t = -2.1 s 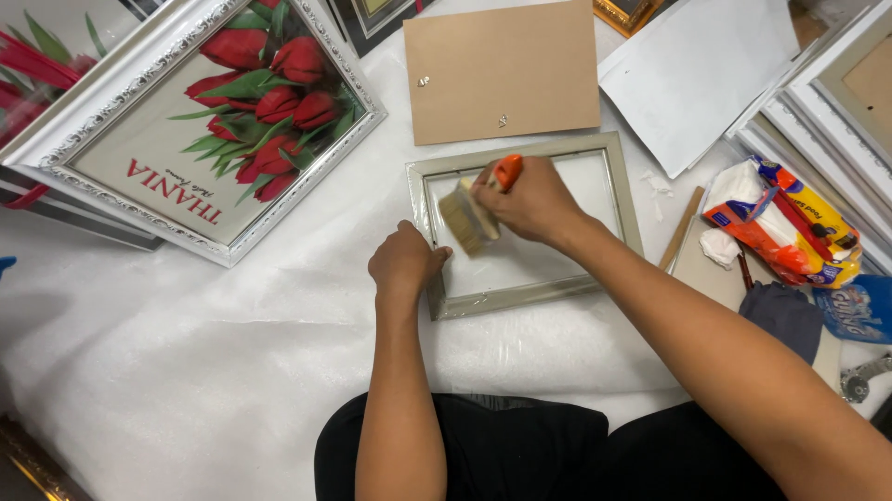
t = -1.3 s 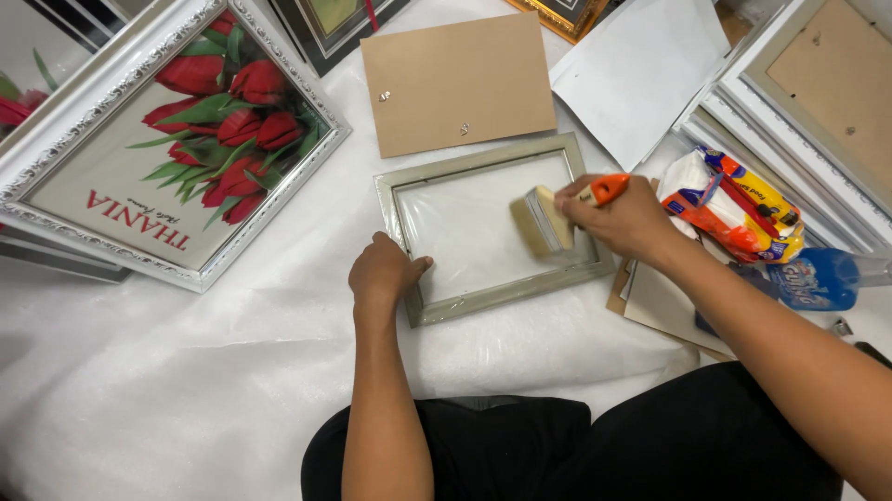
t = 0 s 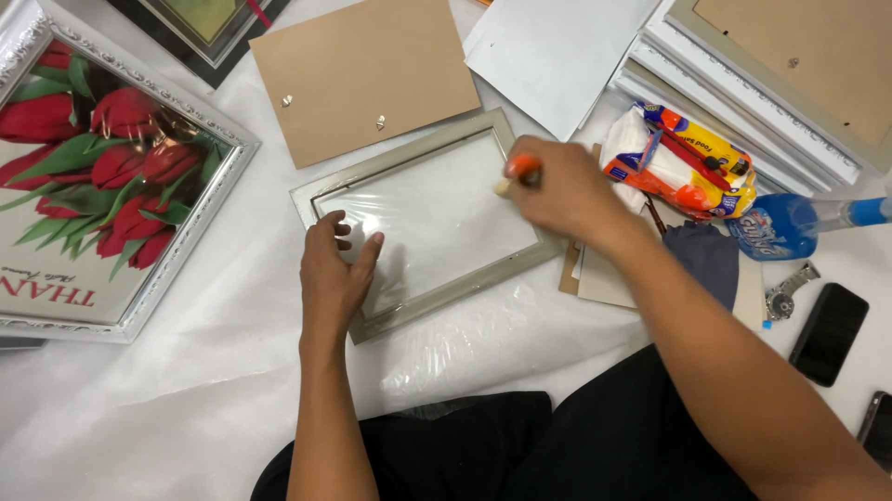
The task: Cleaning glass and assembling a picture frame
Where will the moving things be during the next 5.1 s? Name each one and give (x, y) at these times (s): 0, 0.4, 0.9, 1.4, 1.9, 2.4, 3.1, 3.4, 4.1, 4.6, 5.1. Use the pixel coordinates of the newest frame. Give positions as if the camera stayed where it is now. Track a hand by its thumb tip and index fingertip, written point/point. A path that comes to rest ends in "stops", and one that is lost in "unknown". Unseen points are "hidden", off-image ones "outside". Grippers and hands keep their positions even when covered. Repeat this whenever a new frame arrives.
paintbrush with orange-tipped handle: (513, 177) (630, 260) (613, 250) stops
small folded white tissue: (630, 199) (626, 202) (622, 205) (567, 208) (496, 212) (435, 241) (455, 243) (451, 245) (485, 240) (446, 255) (356, 194)
left hand: (381, 237)/(343, 217) (361, 232)/(324, 216) (353, 235)/(317, 218) (354, 236)/(318, 222) (394, 242)/(388, 220) (432, 243)/(427, 241) (386, 231)/(378, 226) (335, 236)/(317, 230) (332, 240)/(311, 244) (317, 239)/(312, 240) (320, 242)/(318, 239)
right hand: (513, 190)/(507, 174) (608, 240)/(617, 245) (635, 222)/(642, 221) (630, 209)/(648, 195) (509, 218)/(503, 211) (438, 247)/(438, 230) (479, 235)/(479, 202) (459, 298)/(441, 260) (444, 282)/(477, 252) (407, 309)/(433, 264) (356, 246)/(348, 210)

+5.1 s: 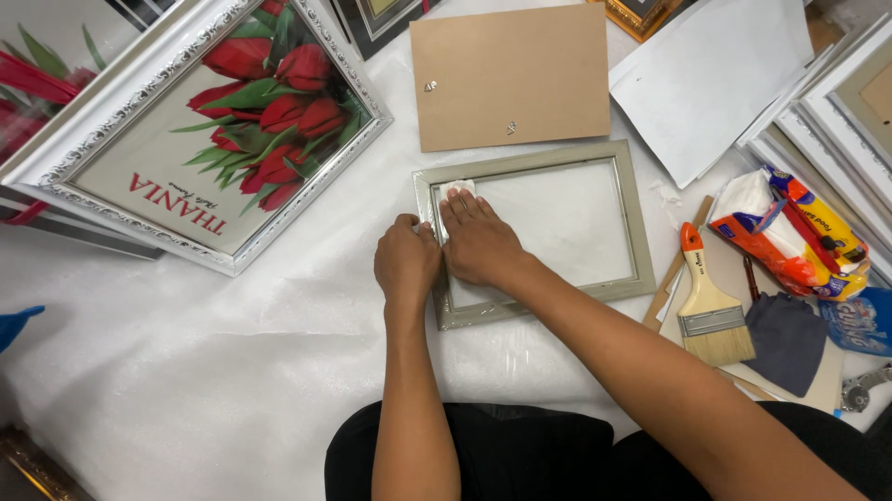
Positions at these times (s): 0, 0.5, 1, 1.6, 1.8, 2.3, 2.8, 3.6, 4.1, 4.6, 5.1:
small folded white tissue: (457, 192) (472, 275) (453, 194) (579, 185) (546, 187) (497, 197) (602, 174) (546, 196) (533, 213) (542, 222) (564, 229)
left hand: (422, 228)/(415, 226) (430, 230)/(417, 223) (441, 236)/(418, 225) (450, 234)/(418, 228) (449, 235)/(418, 229) (449, 243)/(418, 229) (444, 243)/(419, 229) (444, 240)/(420, 227) (435, 237)/(422, 229) stops
right hand: (451, 240)/(447, 205) (478, 329)/(463, 288) (454, 248)/(442, 207) (566, 215)/(575, 186) (520, 227)/(534, 195) (492, 240)/(487, 206) (573, 208)/(586, 179) (540, 245)/(538, 202) (512, 259)/(520, 219) (532, 271)/(532, 228) (542, 273)/(555, 234)

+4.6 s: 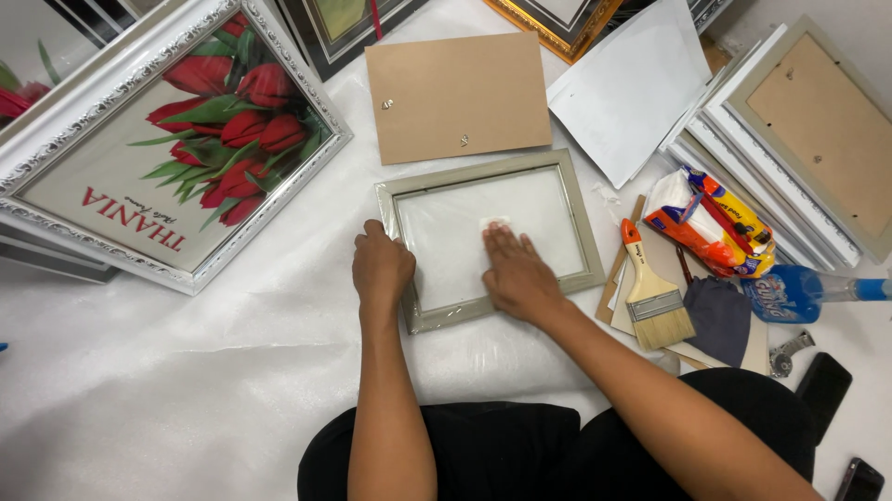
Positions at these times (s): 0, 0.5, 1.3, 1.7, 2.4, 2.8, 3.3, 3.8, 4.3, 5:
small folded white tissue: (496, 227) (516, 233) (556, 243) (469, 269) (563, 244) (487, 264) (452, 281) (450, 281) (432, 288) (544, 264)
left hand: (397, 244)/(383, 235) (396, 243)/(383, 237) (403, 242)/(382, 233) (403, 244)/(381, 236) (410, 245)/(384, 235) (412, 244)/(383, 236) (413, 244)/(384, 235) (422, 242)/(367, 218) (419, 237)/(370, 218) (422, 240)/(376, 224)
right hand: (490, 271)/(488, 233) (500, 273)/(508, 238) (547, 286)/(547, 249) (454, 317)/(457, 278) (557, 278)/(556, 250) (480, 302)/(480, 270) (493, 307)/(460, 278) (487, 296)/(461, 285) (431, 303)/(435, 277) (547, 274)/(562, 238)

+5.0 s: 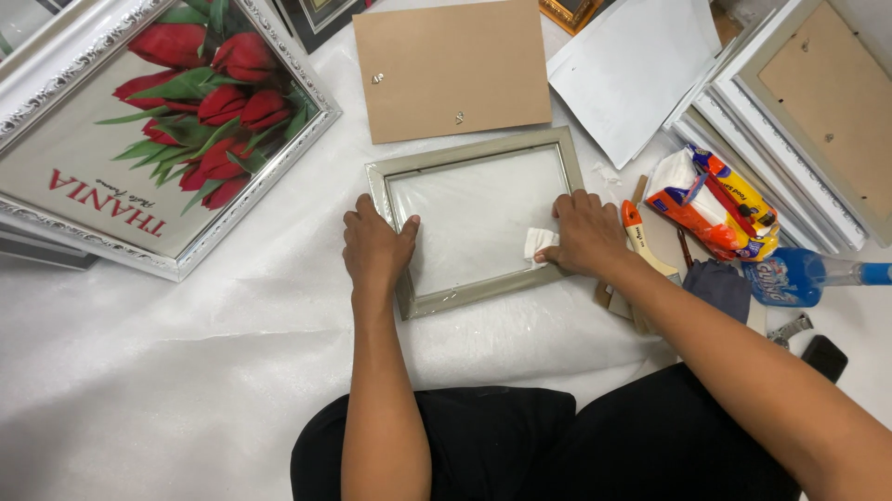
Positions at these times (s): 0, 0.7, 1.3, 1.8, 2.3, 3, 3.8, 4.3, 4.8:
small folded white tissue: (541, 245) (569, 228) (558, 177) (550, 152) (484, 171) (503, 176) (422, 223) (562, 205) (433, 245)
left hand: (414, 219)/(367, 203) (417, 218)/(369, 202) (419, 217)/(371, 200) (419, 216)/(371, 200) (394, 222)/(371, 201) (389, 225)/(369, 202) (398, 194)/(376, 204) stops
right hand: (543, 256)/(560, 218) (547, 264)/(564, 238) (539, 225)/(548, 186) (529, 196)/(540, 157) (469, 216)/(476, 179) (504, 226)/(494, 183) (411, 284)/(405, 236) (553, 248)/(560, 209) (419, 294)/(421, 252)

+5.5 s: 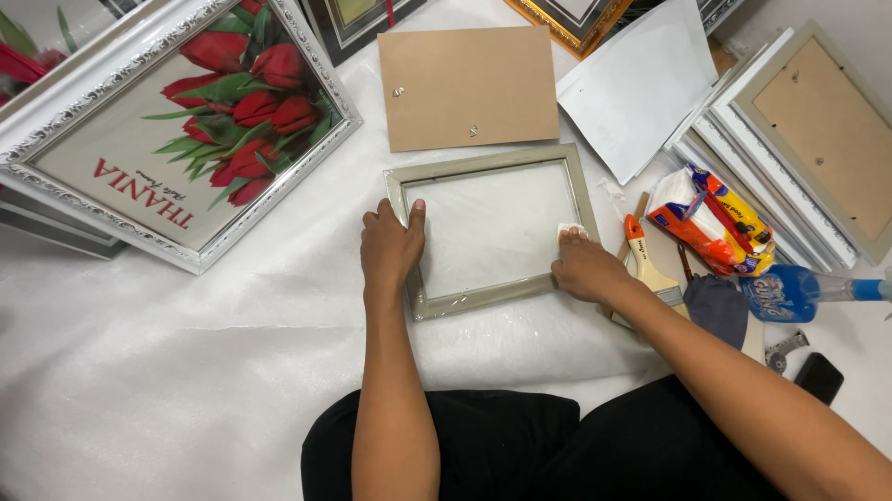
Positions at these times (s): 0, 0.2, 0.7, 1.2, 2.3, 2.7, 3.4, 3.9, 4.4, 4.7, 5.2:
small folded white tissue: (570, 232) (546, 239) (440, 263) (573, 240) (554, 248) (559, 249) (478, 253) (473, 254) (468, 256) (464, 257) (398, 211)
left hand: (419, 199)/(387, 208) (419, 200)/(385, 208) (415, 198)/(383, 206) (417, 201)/(385, 208) (418, 199)/(386, 208) (432, 216)/(381, 197) (509, 280)/(467, 261) (566, 289)/(547, 248) (582, 281)/(536, 261) (518, 267)/(462, 260) (449, 221)/(391, 215)
right hand: (559, 264)/(567, 236) (527, 267)/(538, 243) (433, 313)/(431, 272) (556, 275)/(567, 243) (545, 282)/(545, 253) (562, 273)/(550, 249) (588, 226)/(557, 199) (597, 222)/(563, 189) (642, 218)/(607, 179) (638, 223)/(602, 187) (593, 228)/(558, 202)

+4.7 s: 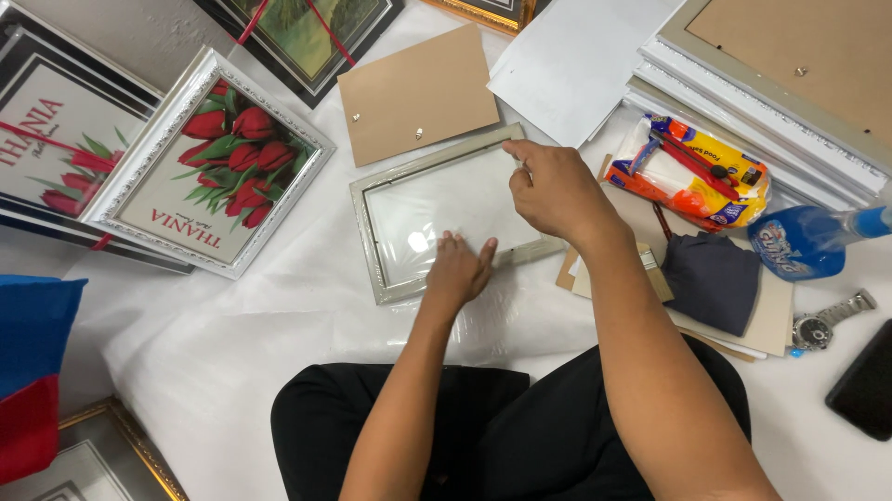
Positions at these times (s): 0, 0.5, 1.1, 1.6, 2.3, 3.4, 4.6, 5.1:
small folded white tissue: (449, 238) (389, 209) (396, 224) (422, 210) hidden (504, 231) (389, 205) hidden
left hand: (492, 239)/(457, 241) (426, 210)/(394, 213) (437, 239)/(404, 229) (452, 244)/(430, 214) (488, 272)/(478, 264) (538, 248)/(500, 216) (414, 223)/(393, 209) (457, 256)/(458, 262)
right hand: (527, 179)/(506, 152) (498, 192)/(485, 174) (468, 210)/(463, 201) (468, 210)/(460, 204) (471, 204)/(460, 198) (453, 217)/(443, 208) (470, 193)/(453, 180) (461, 201)/(451, 191)

